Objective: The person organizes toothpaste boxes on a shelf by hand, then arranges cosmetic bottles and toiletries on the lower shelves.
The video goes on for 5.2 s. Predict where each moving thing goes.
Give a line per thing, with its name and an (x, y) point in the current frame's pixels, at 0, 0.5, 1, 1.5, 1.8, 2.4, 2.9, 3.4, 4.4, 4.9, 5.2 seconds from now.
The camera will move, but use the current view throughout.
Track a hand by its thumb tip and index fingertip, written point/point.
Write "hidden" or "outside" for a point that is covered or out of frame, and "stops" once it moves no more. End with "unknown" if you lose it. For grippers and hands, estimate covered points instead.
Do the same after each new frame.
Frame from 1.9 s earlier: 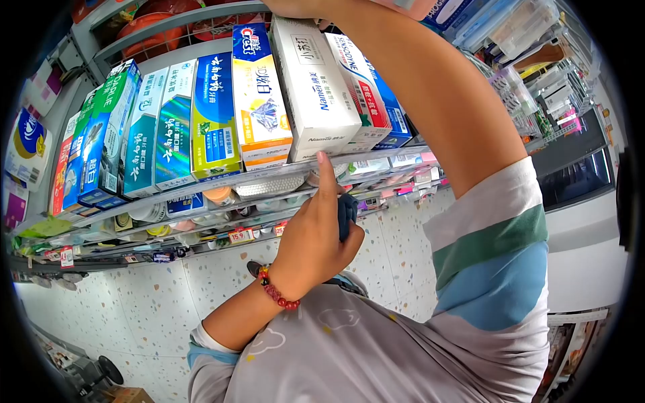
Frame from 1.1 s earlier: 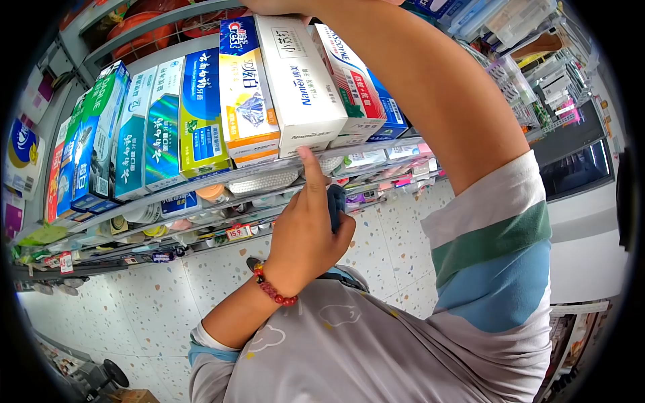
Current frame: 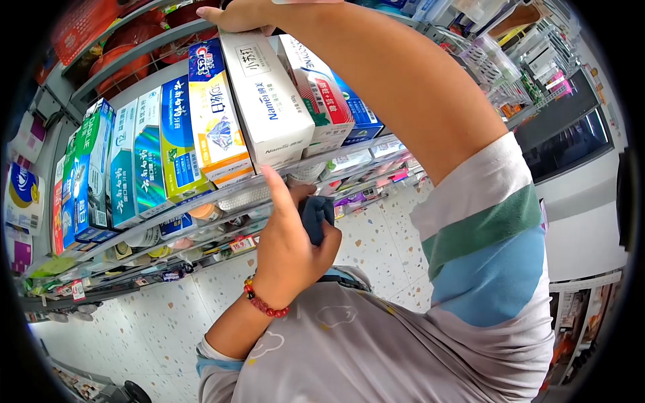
blue cleaning cloth: (316, 216) (342, 208) (342, 206) (342, 206) (342, 206) (344, 221) (236, 270) (217, 228) (260, 201) (275, 219) (313, 245)
white and red Sensodyne toothpaste box: (317, 89) (319, 83) (318, 86) (314, 87) (314, 86) (297, 85) (311, 45) (311, 45) (300, 76) (302, 91) (302, 91)
blue Yunnan Baiyao toothpaste box: (360, 108) (360, 108) (360, 108) (360, 108) (360, 108) (360, 108) (360, 108) (360, 108) (360, 108) (360, 108) (363, 80)
left hand: (324, 223)/(260, 164) (341, 219)/(316, 151) (346, 216)/(317, 149) (344, 215)/(312, 150) (344, 217)/(311, 150) (343, 229)/(332, 157) (226, 255)/(232, 196) (215, 212)/(215, 148) (259, 198)/(276, 128) (261, 221)/(280, 154) (316, 250)/(339, 202)
right hand: (202, 11)/(238, 17) outside outside (227, 2)/outside outside outside (266, 111)/(283, 66) (243, 141)/(265, 87) (317, 113)/(319, 84) (380, 154)/(394, 128) (351, 151)/(385, 120)

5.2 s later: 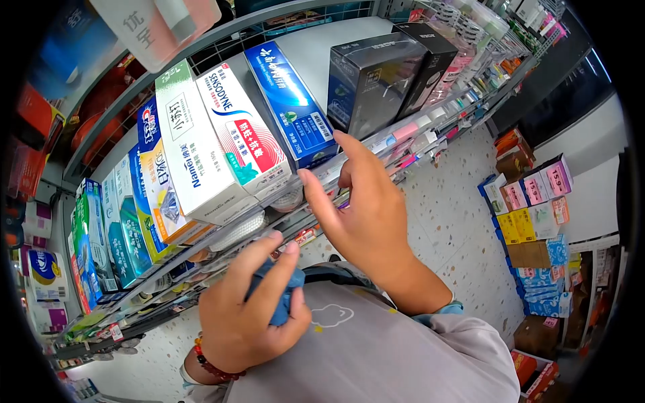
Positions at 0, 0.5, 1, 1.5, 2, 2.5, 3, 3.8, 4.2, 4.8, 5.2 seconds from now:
blue cleaning cloth: (277, 292) (296, 300) (281, 297) (273, 293) (279, 289) (293, 298) (378, 240) (437, 306) (435, 362) (489, 321) (488, 274)
blue Yunnan Baiyao toothpaste box: (289, 103) (292, 102) (286, 99) (282, 102) (282, 103) (300, 143) stops
left hand: (287, 292)/(294, 248) (306, 296)/(315, 268) (285, 297)/(293, 275) (276, 294)/(286, 273) (283, 291)/(293, 268) (307, 293)/(304, 284) (403, 258)/(390, 239) (450, 319)/(422, 308) (438, 372)/(430, 361) (479, 359)/(492, 350) (491, 220)/(503, 180)
right hand: (310, 178)/(338, 134) (301, 183)/(349, 143) (299, 178)/(348, 149) (299, 180)/(348, 147) (301, 182)/(348, 147) (347, 256)/(334, 250) (370, 236)/(367, 234) (426, 291)/(421, 309) (436, 352)/(422, 360) (490, 309)/(478, 322) (486, 258)/(480, 269)

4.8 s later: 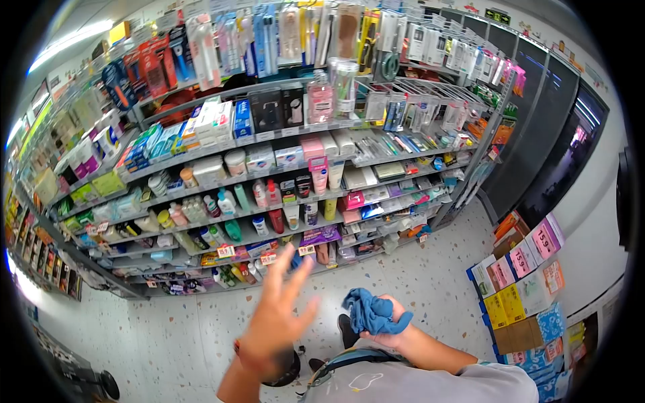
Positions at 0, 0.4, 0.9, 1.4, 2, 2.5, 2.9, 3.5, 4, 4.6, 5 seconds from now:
blue cleaning cloth: (375, 313) (387, 273) (395, 206) (384, 207) (391, 195) (342, 211) (333, 221) (304, 268) (256, 274) (221, 293) (200, 233)
left hand: (316, 300)/(309, 260) (291, 139)/(290, 117) (287, 102)/(290, 80) (283, 95)/(292, 77) (308, 168)/(317, 152) (320, 237)/(311, 232) (338, 216)/(316, 214) (305, 272)/(296, 260) (232, 289)/(248, 278) (199, 299)/(219, 296) (210, 240)/(206, 228)
right hand: (376, 297)/(356, 303) (386, 258)/(375, 263) (392, 190)/(379, 202) (380, 190)/(369, 202) (392, 183)/(372, 186) (331, 194)/(328, 192) (325, 202)/(321, 206) (277, 172)/(270, 151) (255, 197)/(248, 179) (247, 233)/(239, 221) (226, 209)/(226, 197)

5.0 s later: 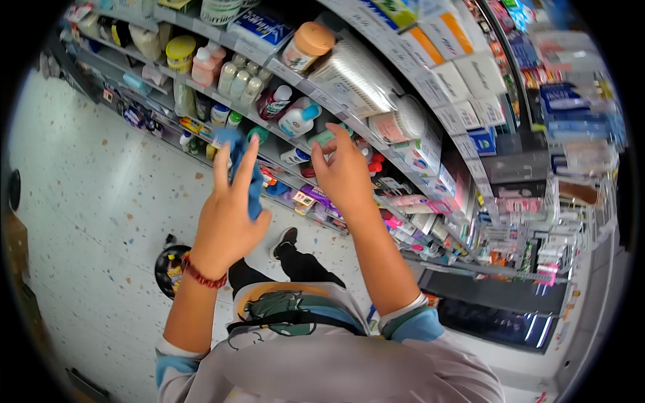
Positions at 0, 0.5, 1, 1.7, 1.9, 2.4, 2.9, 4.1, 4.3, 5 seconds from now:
blue cleaning cloth: (245, 171) (279, 164) (283, 157) (277, 156) (274, 156) (275, 155) (278, 154) (200, 282) (245, 286) (385, 354)
left hand: (257, 205)/(264, 172) (285, 162)/(269, 131) (290, 155)/(273, 125) (286, 153)/(264, 124) (286, 154)/(264, 123) (285, 151)/(260, 121) (286, 150)/(261, 121) (181, 263)/(206, 244) (226, 284)/(241, 255) (390, 367)/(387, 349)
right hand: (312, 149)/(327, 130) (301, 120)/(321, 114) (304, 116)/(311, 125) (286, 120)/(306, 111) (276, 104)/(293, 89) (276, 97)/(285, 99) (272, 95)/(285, 97) (262, 281)/(269, 260) (264, 291)/(256, 269) (389, 340)/(371, 340)

